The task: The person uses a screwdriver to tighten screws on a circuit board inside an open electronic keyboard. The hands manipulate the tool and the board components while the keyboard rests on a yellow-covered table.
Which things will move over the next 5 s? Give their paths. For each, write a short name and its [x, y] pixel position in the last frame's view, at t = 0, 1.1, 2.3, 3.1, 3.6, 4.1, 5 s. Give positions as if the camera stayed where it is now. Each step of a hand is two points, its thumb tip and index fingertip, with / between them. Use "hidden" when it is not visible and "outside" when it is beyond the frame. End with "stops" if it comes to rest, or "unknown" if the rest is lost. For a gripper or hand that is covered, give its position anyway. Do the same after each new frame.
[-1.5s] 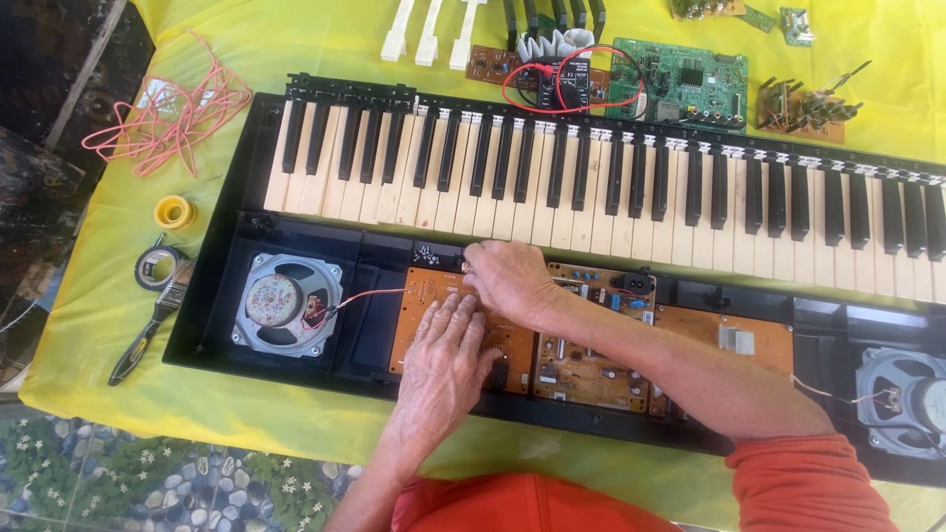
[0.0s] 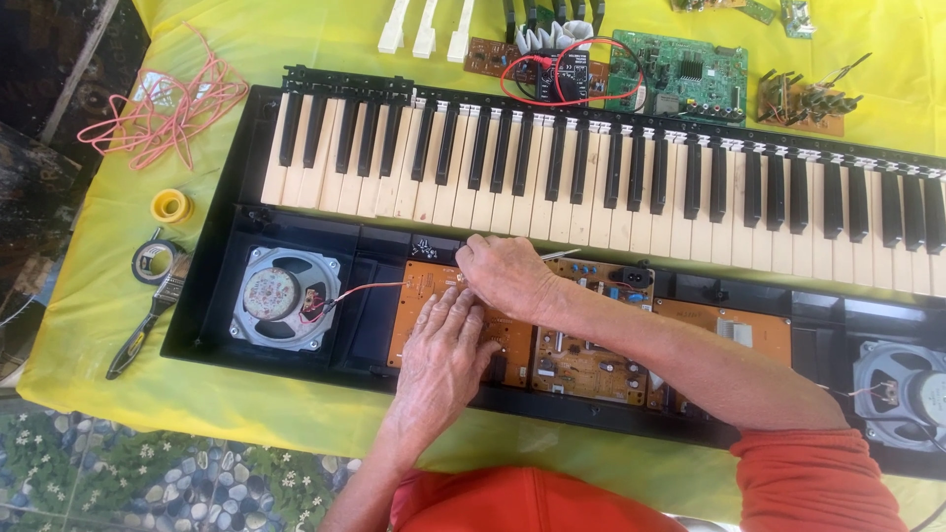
slim screwdriver with a brass end cap: [517, 266] [512, 272] [509, 263] [512, 264] [487, 248] [491, 265] [478, 274]
right hand: [471, 274]/[474, 264] [468, 271]/[471, 272] [468, 271]/[470, 268] [471, 271]/[471, 269] [466, 253]/[481, 244] [467, 281]/[474, 268] [465, 280]/[458, 268]

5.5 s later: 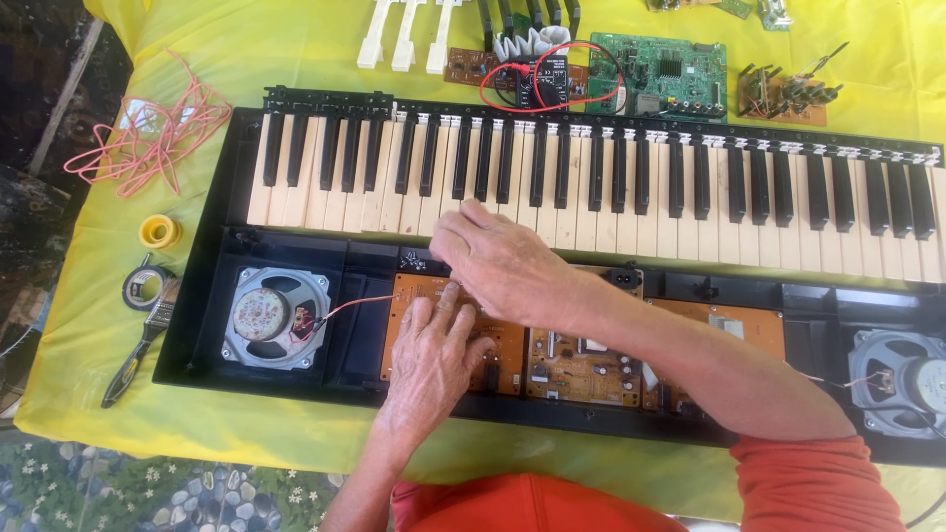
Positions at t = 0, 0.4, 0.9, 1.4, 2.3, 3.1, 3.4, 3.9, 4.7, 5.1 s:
slim screwdriver with a brass end cap: [461, 277] [459, 272] [457, 267] [468, 251] hidden [449, 241] [447, 244] [456, 250] [484, 217] [486, 238]
left hand: [492, 338]/[469, 310] [493, 339]/[470, 308] [493, 340]/[468, 309] [472, 294]/[453, 264] [473, 268]/[469, 270] [471, 267]/[468, 256] [467, 266]/[469, 255] [467, 269]/[461, 264] [443, 300]/[444, 279] [472, 359]/[444, 310]
right hand: [443, 266]/[448, 266] [430, 274]/[444, 269] [444, 270]/[448, 256] [453, 245]/[467, 232] [436, 253]/[453, 236] [440, 258]/[443, 245] [443, 259]/[447, 244] [445, 264]/[449, 249] [456, 225]/[455, 220] [430, 265]/[440, 262]

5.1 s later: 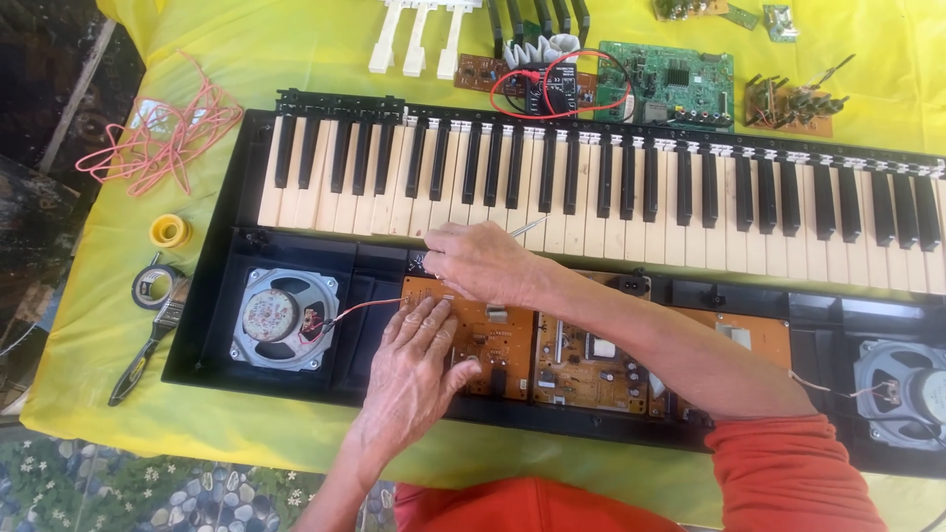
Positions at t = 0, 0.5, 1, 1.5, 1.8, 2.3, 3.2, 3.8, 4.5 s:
slim screwdriver with a brass end cap: [494, 244] [473, 239] [473, 239] [450, 290] [488, 278] [495, 283] [507, 292] [505, 288] [509, 285]
left hand: [480, 364]/[452, 315] [478, 362]/[451, 316] [473, 356]/[452, 319] [417, 304]/[428, 297] [412, 302]/[425, 299] [416, 309]/[426, 303] [455, 365]/[455, 337] stops
right hand: [438, 270]/[447, 267] [425, 270]/[432, 268] [423, 264]/[425, 264] [424, 302]/[427, 304] [422, 298]/[423, 293] [423, 307]/[425, 298] [463, 329]/[460, 319] [462, 322]/[461, 310] [470, 325]/[466, 309]

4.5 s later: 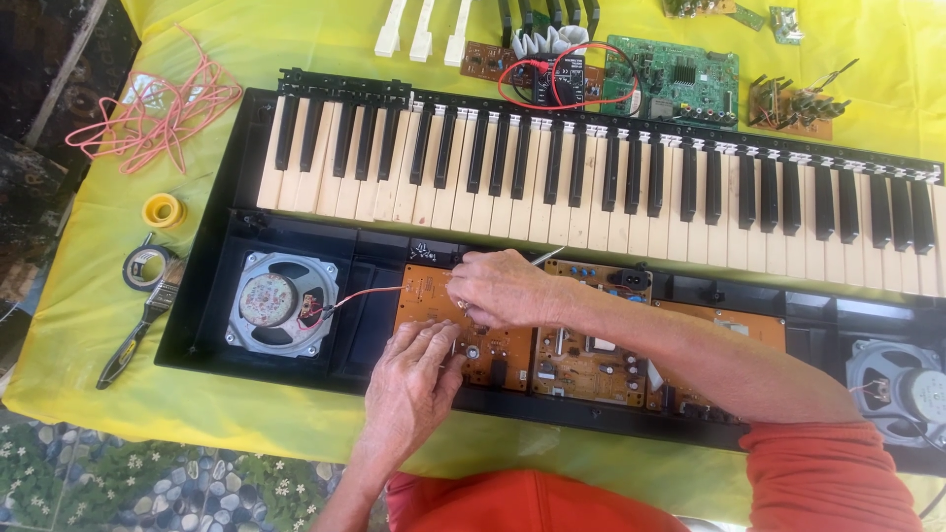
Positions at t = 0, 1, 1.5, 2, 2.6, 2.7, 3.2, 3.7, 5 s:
slim screwdriver with a brass end cap: [511, 276] [518, 295] [514, 290] [506, 281] [504, 281] [504, 282] [507, 280] [496, 281] [474, 327]
left hand: [457, 354]/[455, 327] [450, 320]/[455, 318] [459, 322]/[467, 322] [458, 350]/[460, 323] [442, 353]/[456, 325] [439, 354]/[453, 322] [431, 355]/[444, 322] [429, 355]/[444, 324] [453, 345]/[459, 336]
right hand: [471, 316]/[467, 300] [443, 337]/[456, 324] [447, 330]/[460, 313] [464, 325]/[465, 305] [456, 313]/[466, 311] [458, 309]/[468, 312] [458, 314]/[460, 307] [452, 314]/[460, 307] [451, 347]/[456, 327]

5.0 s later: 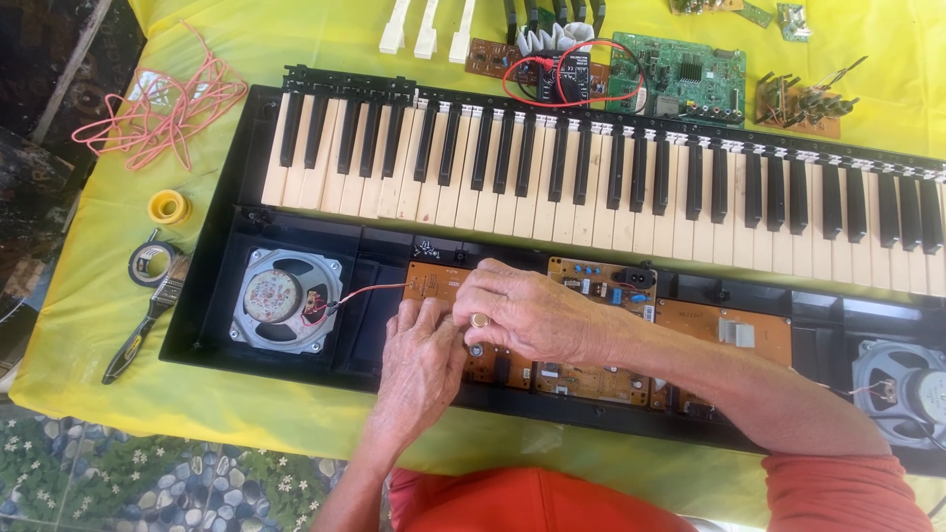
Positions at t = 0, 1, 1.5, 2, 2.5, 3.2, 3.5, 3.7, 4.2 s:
slim screwdriver with a brass end cap: [479, 322] hidden hidden hidden [465, 321] [459, 309] [526, 224] [516, 233] [503, 245]
left hand: [457, 340]/[463, 331] [476, 315]/[468, 326] [470, 322]/[462, 325] [461, 329]/[465, 331] [468, 312]/[461, 327] [459, 311]/[461, 315] [481, 340]/[464, 316] [489, 345]/[468, 318] [452, 332]/[455, 320]
right hand: [455, 341]/[461, 321] [459, 320]/[466, 312] [441, 337]/[454, 325] [444, 360]/[442, 346] [452, 345]/[446, 322] [450, 320]/[453, 306] [505, 232]/[489, 229] [465, 236]/[458, 239] [443, 250]/[451, 249]

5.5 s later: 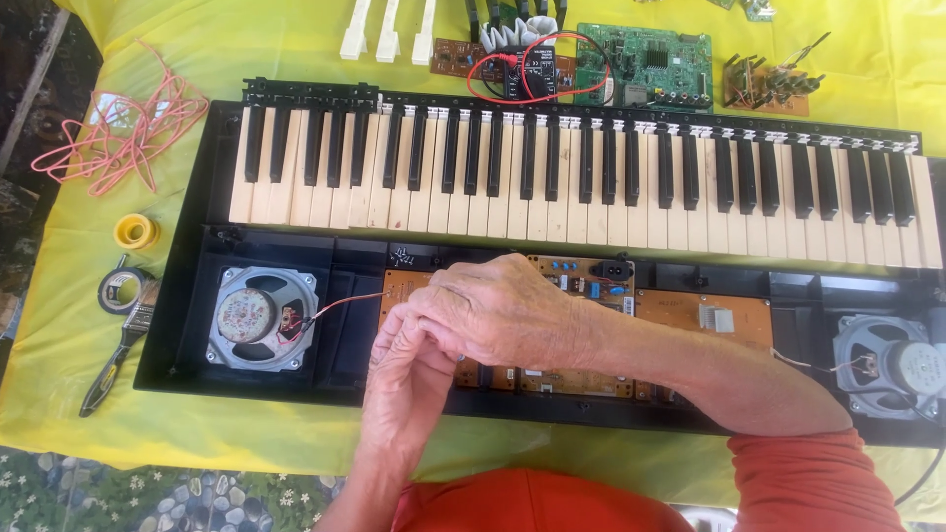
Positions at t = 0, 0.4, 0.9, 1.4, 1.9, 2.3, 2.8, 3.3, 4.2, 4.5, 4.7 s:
slim screwdriver with a brass end cap: hidden hidden [533, 310] [563, 321] [560, 329] [562, 329] [563, 327] [561, 329] [554, 300] [540, 320] [536, 325]
left hand: [420, 321]/[425, 322] [431, 322]/[440, 314] [438, 331]/[439, 321] [437, 339]/[437, 331] [437, 337]/[436, 329] [436, 340]/[434, 329] [435, 339]/[434, 328] [436, 339]/[434, 329] [468, 347]/[462, 329] [500, 359]/[482, 335] [495, 360]/[482, 336]
right hand: [421, 308]/[418, 305] [430, 316]/[427, 305] [495, 332]/[492, 327] [499, 325]/[493, 321] [486, 327]/[501, 332] [490, 322]/[494, 326] [489, 322]/[496, 326] [489, 332]/[495, 327] [539, 313]/[537, 312] [524, 318]/[524, 324] [520, 323]/[521, 328]

